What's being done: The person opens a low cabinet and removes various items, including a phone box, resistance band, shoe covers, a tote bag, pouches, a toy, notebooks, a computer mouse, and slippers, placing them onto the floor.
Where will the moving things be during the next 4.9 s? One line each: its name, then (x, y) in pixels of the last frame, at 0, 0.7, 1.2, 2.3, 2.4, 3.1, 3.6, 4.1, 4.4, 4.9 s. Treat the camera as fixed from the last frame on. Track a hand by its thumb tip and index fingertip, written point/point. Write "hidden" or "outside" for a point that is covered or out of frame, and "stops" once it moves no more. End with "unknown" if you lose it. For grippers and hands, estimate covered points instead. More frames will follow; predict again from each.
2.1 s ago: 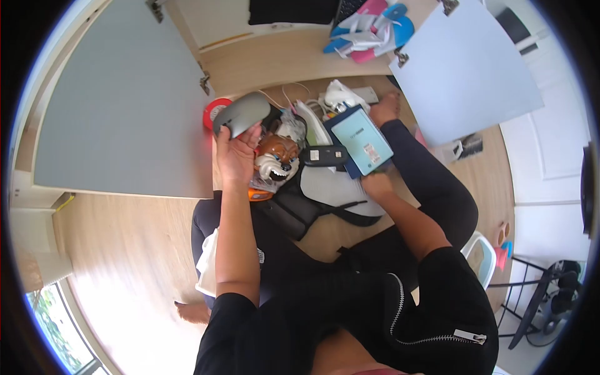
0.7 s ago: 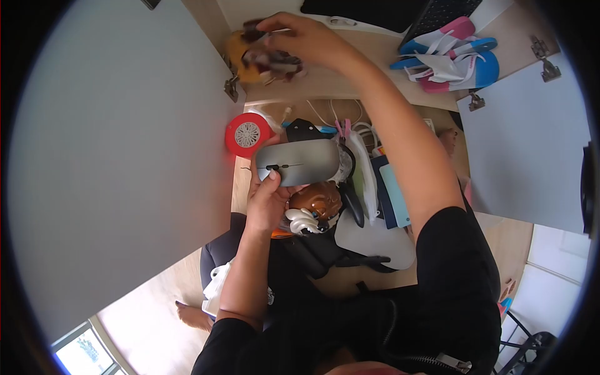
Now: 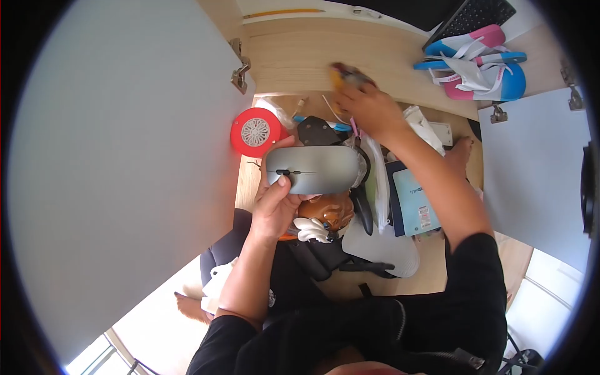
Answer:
gray computer mouse: (312, 170) (297, 160) (300, 162) (297, 155) stops
multicolored patterned cloth: (351, 82) (264, 47) (411, 100) (275, 51) (275, 51) (275, 51) (275, 51) (298, 31) (364, 70) (271, 45)
yellow pencil: (283, 12) (283, 12) (283, 12) (265, 13) (267, 13) (271, 16) (274, 38) (301, 16) (380, 49) (263, 56)
left hand: (281, 174)/(286, 139) (266, 165)/(276, 135) (270, 169)/(280, 136) (263, 163)/(280, 135) stops
right hand: (354, 111)/(342, 101) (264, 58)/(254, 45) (410, 103)/(409, 94) (285, 15)/(284, 7) (286, 16)/(284, 8) (295, 17)/(292, 8) (295, 50)/(290, 37) (325, 22)/(320, 16) (388, 63)/(382, 51) (270, 64)/(268, 43)

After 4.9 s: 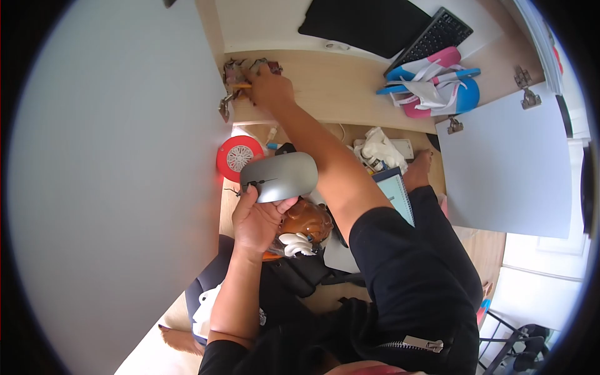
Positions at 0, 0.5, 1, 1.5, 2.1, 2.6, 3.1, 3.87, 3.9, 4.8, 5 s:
multicolored patterned cloth: (249, 75) (360, 107) (243, 98) (384, 154) (375, 118) stops
yellow pencil: (244, 86) (353, 118) (248, 93) (396, 133) (288, 56) (250, 47) (259, 44) (268, 45) stops
pink and blue flip-flop: (430, 81) (430, 81) (430, 81) (430, 81) (430, 81) (430, 81) (430, 81) (430, 81) (430, 81) (437, 108) (442, 137)
pink and blue flip-flop: (442, 101) (442, 101) (442, 101) (442, 101) (442, 101) (442, 101) (442, 101) (447, 102) (446, 102) (456, 115) (463, 129)
white fabric shoe cover: (425, 94) (425, 94) (425, 94) (425, 94) (425, 94) (425, 94) (425, 94) (425, 94) (425, 94) (417, 122) (431, 150)
right hand: (248, 93)/(247, 73) (361, 123)/(367, 116) (249, 100)/(257, 95) (389, 142)/(391, 146) (299, 66)/(297, 51) (262, 57)/(256, 50) (265, 62)/(254, 44) (451, 118)/(460, 109) (448, 119)/(459, 112) (439, 126)/(463, 112) (454, 148)/(469, 124)

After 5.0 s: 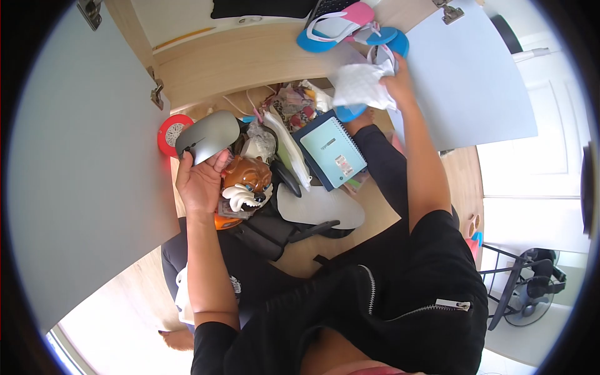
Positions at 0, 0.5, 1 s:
pink and blue flip-flop: (335, 27) (335, 27) (328, 50)
pink and blue flip-flop: (368, 71) (361, 82) hidden
pink and blue flip-flop: (389, 60) (402, 104) (405, 104)
white fabric shoe cover: (361, 86) (394, 121) (410, 113)
right hand: (383, 79)/(394, 53) (414, 109)/(406, 86) (343, 91)/(341, 54)

